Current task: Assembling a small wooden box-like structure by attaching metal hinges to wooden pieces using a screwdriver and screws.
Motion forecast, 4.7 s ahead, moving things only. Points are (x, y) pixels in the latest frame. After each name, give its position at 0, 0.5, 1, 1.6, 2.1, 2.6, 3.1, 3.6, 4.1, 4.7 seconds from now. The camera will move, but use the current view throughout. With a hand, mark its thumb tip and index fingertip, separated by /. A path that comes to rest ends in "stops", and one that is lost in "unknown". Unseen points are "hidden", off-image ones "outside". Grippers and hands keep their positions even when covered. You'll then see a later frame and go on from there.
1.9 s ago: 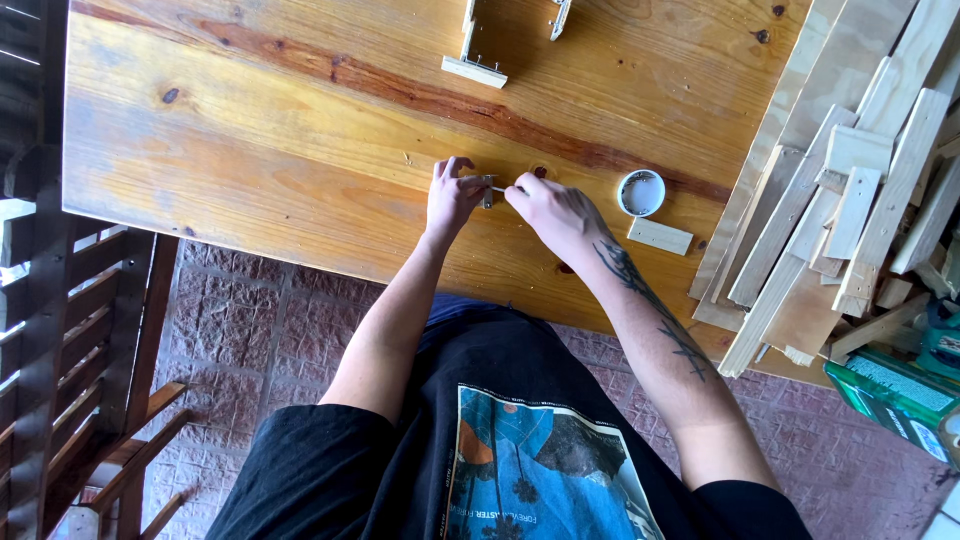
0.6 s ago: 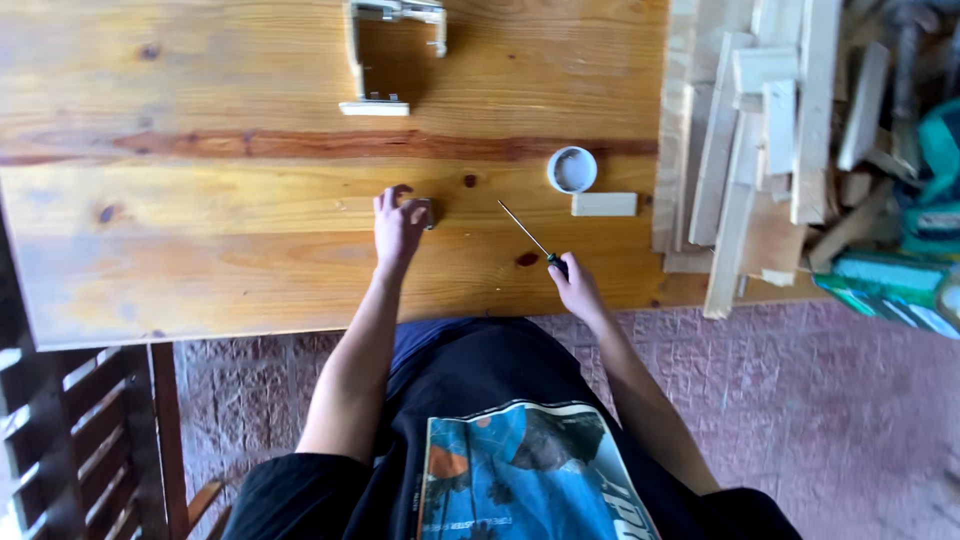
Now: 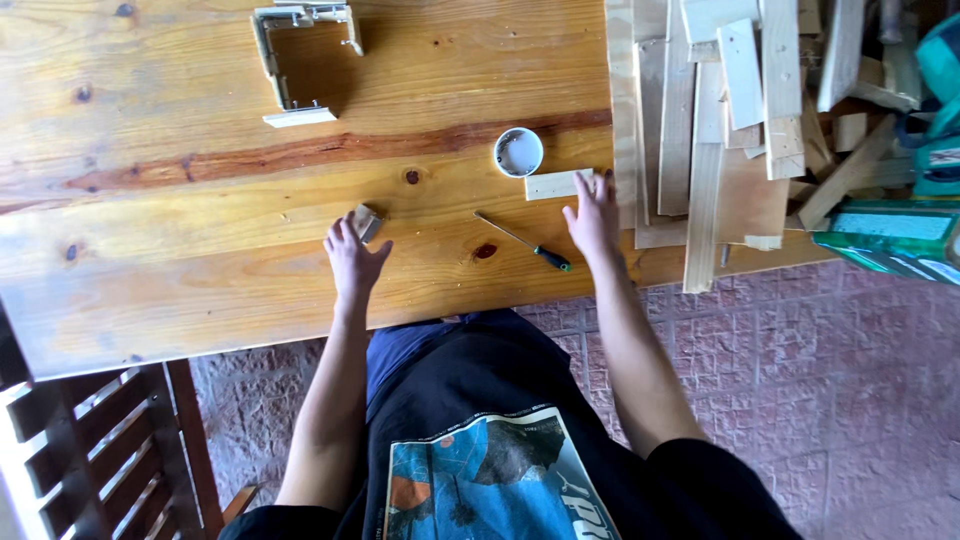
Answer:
short wooden piece with metal hinge: (365, 224) (365, 224) (320, 232) (320, 205) (328, 200) (345, 203) stops
longer flat wooden piece: (559, 185) (551, 208) (406, 212) (380, 207) stops
left hand: (388, 246)/(352, 211) (380, 243)/(341, 215) (324, 252)/(314, 244) (325, 222)/(315, 195) (334, 220)/(334, 175) (348, 221)/(341, 198) (355, 247)/(353, 239) (374, 259)/(370, 225) (377, 256)/(359, 222) (376, 247)/(362, 219)
right hand: (567, 208)/(576, 177) (551, 225)/(567, 204) (416, 227)/(418, 201) (379, 219)/(371, 203) (377, 217)/(378, 213) stops

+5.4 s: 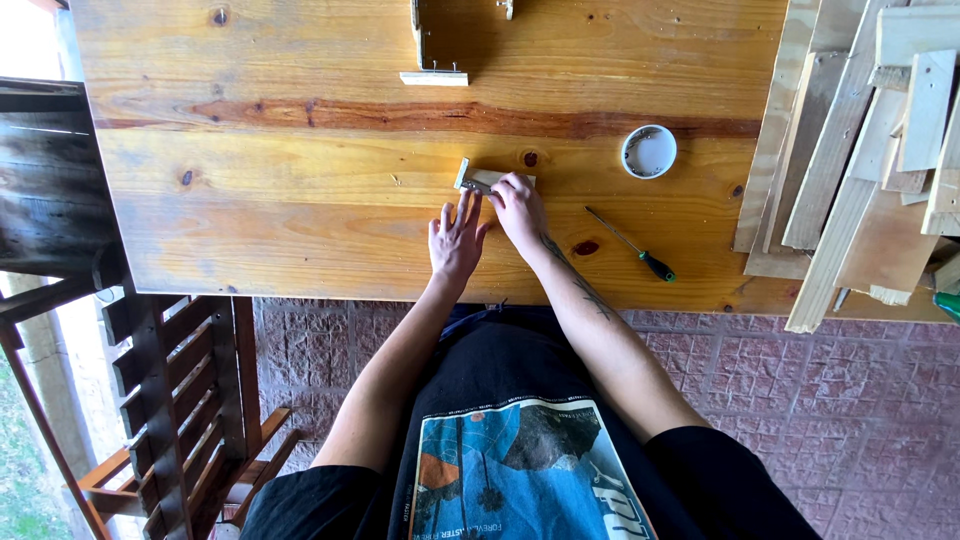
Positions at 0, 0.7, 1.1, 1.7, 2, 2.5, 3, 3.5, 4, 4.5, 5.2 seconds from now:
left hand: (486, 226)/(479, 194) (479, 224)/(482, 190) (473, 222)/(482, 191) (474, 210)/(479, 198) (478, 211)/(480, 195) (477, 213)/(482, 185) (477, 212)/(485, 189) (478, 203)/(485, 187) (486, 212)/(484, 192) (489, 195)/(486, 191) (487, 193)/(494, 189)
right hand: (490, 197)/(494, 192) (491, 196)/(495, 193) (497, 192)/(499, 185) (651, 143)/(649, 134) (646, 143)/(647, 137) (640, 147)/(639, 149) (521, 193)/(519, 198) (493, 193)/(494, 191) stops

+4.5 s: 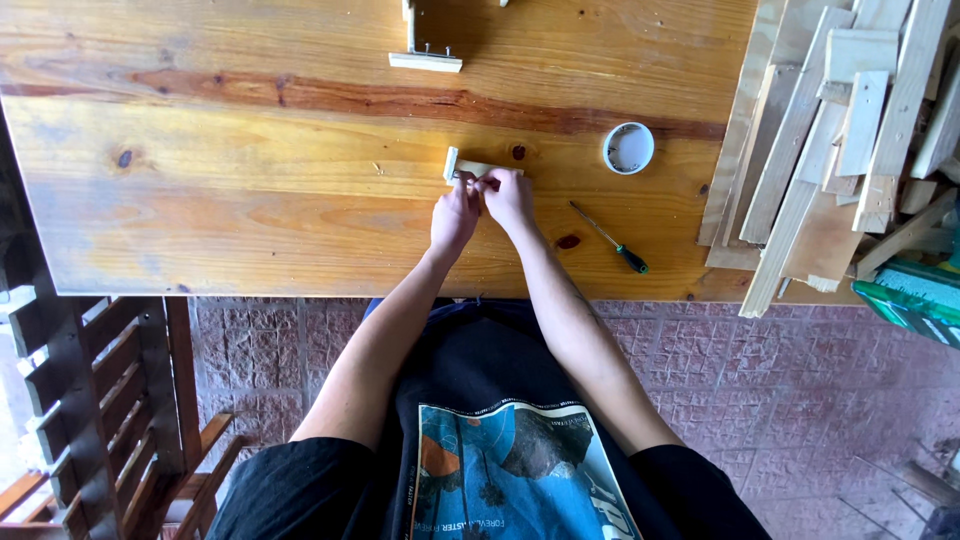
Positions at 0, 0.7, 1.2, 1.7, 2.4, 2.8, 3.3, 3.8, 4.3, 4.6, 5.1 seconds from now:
screwdriver with black and green handle: (609, 239) (609, 239) (605, 239) (535, 214) (523, 209) (506, 195) (492, 188) stops
right hand: (477, 183)/(477, 181) (480, 184)/(484, 181) (615, 261)/(629, 253) (553, 232)/(561, 218) (543, 227)/(545, 213) (527, 204)/(527, 200) (508, 200)/(509, 201) (512, 189)/(522, 195) (512, 193)/(517, 198) (507, 192)/(505, 188) (507, 197)/(510, 194)

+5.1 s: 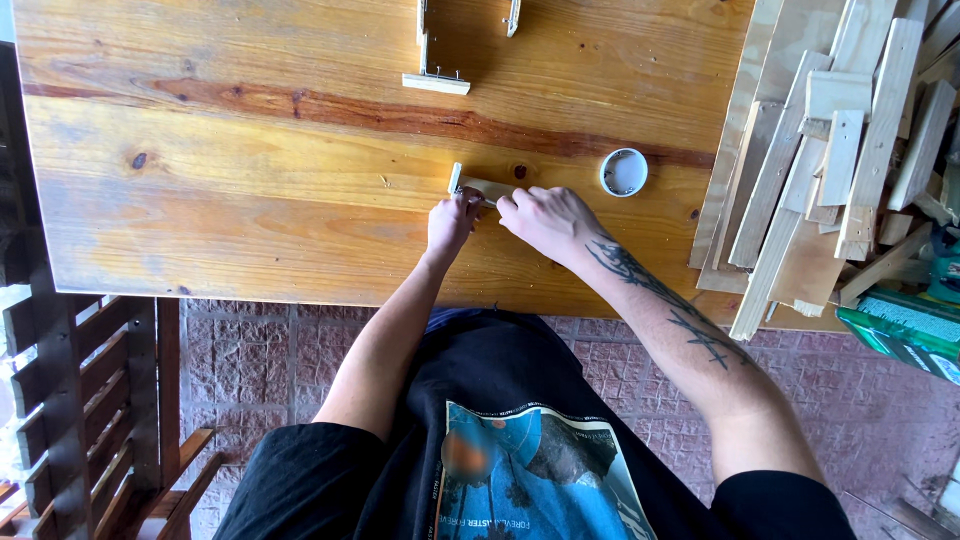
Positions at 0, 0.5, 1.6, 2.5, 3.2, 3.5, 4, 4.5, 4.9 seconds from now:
screwdriver with black and green handle: (497, 206) (496, 206) (486, 205) (583, 233) stops
short wooden piece with metal hinge: (454, 179) (455, 180) (453, 178) (473, 174) stops
longer flat wooden piece: (489, 191) (489, 191) (489, 191) (487, 217) (474, 213) stops
left hand: (480, 205)/(481, 199) (479, 208)/(481, 205) (480, 205)/(482, 202) (474, 213)/(480, 210) (485, 254)/(482, 211) (486, 255)/(479, 213) (485, 255)/(478, 215) (474, 246)/(472, 222) (460, 230)/(466, 211)
right hand: (511, 213)/(514, 210) (511, 209)/(513, 204) (501, 214)/(499, 207) (591, 261)/(599, 261) (636, 181)/(637, 186) (636, 188)/(638, 189) (629, 188)/(630, 184) (608, 196)/(608, 199) (489, 195)/(492, 192)

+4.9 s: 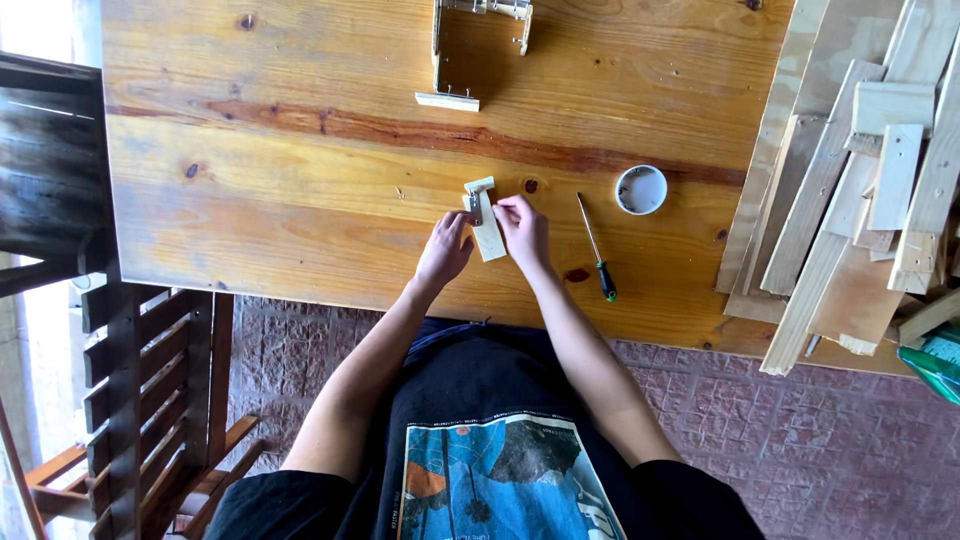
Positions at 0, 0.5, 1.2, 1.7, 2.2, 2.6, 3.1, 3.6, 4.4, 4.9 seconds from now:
screwdriver with black and green handle: (595, 249) (595, 249) (595, 249) (595, 249) (595, 249) (595, 249) (597, 245) (525, 238) (506, 219) (476, 208)
left hand: (469, 240)/(474, 221) (462, 230)/(470, 208) (460, 230)/(470, 211) (469, 214)/(471, 210) (475, 210)/(477, 206) stops
right hand: (494, 206)/(498, 204) (483, 207)/(482, 205) (484, 205)/(483, 200) (479, 204)/(479, 203) (477, 203)/(479, 206) (474, 201)/(479, 208) (583, 270)/(618, 258) (538, 261)/(541, 243) (512, 232)/(504, 226) (483, 228)/(466, 209)

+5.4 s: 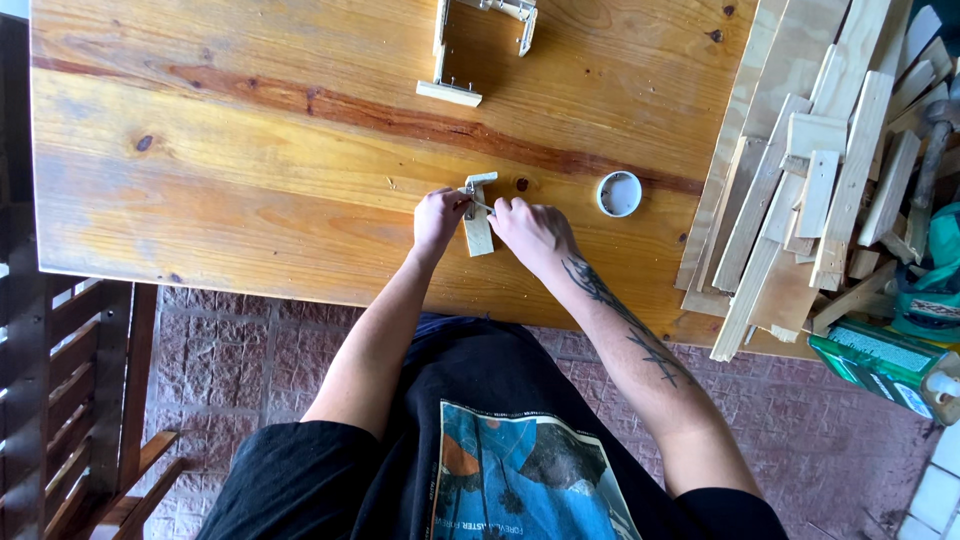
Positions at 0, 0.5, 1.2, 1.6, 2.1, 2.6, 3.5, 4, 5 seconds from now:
screwdriver with black and green handle: (490, 210) (494, 211) (491, 208) (498, 212) (515, 219) (595, 243) (604, 260) stops
short wooden piece with metal hinge: (480, 179) (481, 178) (481, 179) (480, 179) (479, 176) (478, 181) (486, 189) (456, 234) (470, 251)
longer flat wooden piece: (477, 224) (477, 224) (477, 224) (477, 224) (477, 224) (488, 226) (497, 234) (489, 254) (513, 226)
left hand: (468, 205)/(469, 200) (469, 205)/(469, 202) (470, 206)/(469, 203) (470, 206)/(468, 202) (469, 205)/(468, 200) (471, 208)/(470, 204) (478, 201)/(482, 188) (458, 232)/(445, 236) (463, 254)/(463, 240)
right hand: (496, 217)/(506, 216) (500, 220)/(507, 207) (499, 223)/(499, 210) (504, 222)/(507, 211) (519, 228)/(528, 224) (599, 269)/(605, 270) (494, 271)/(520, 222) (485, 267)/(480, 240) (480, 265)/(489, 234)

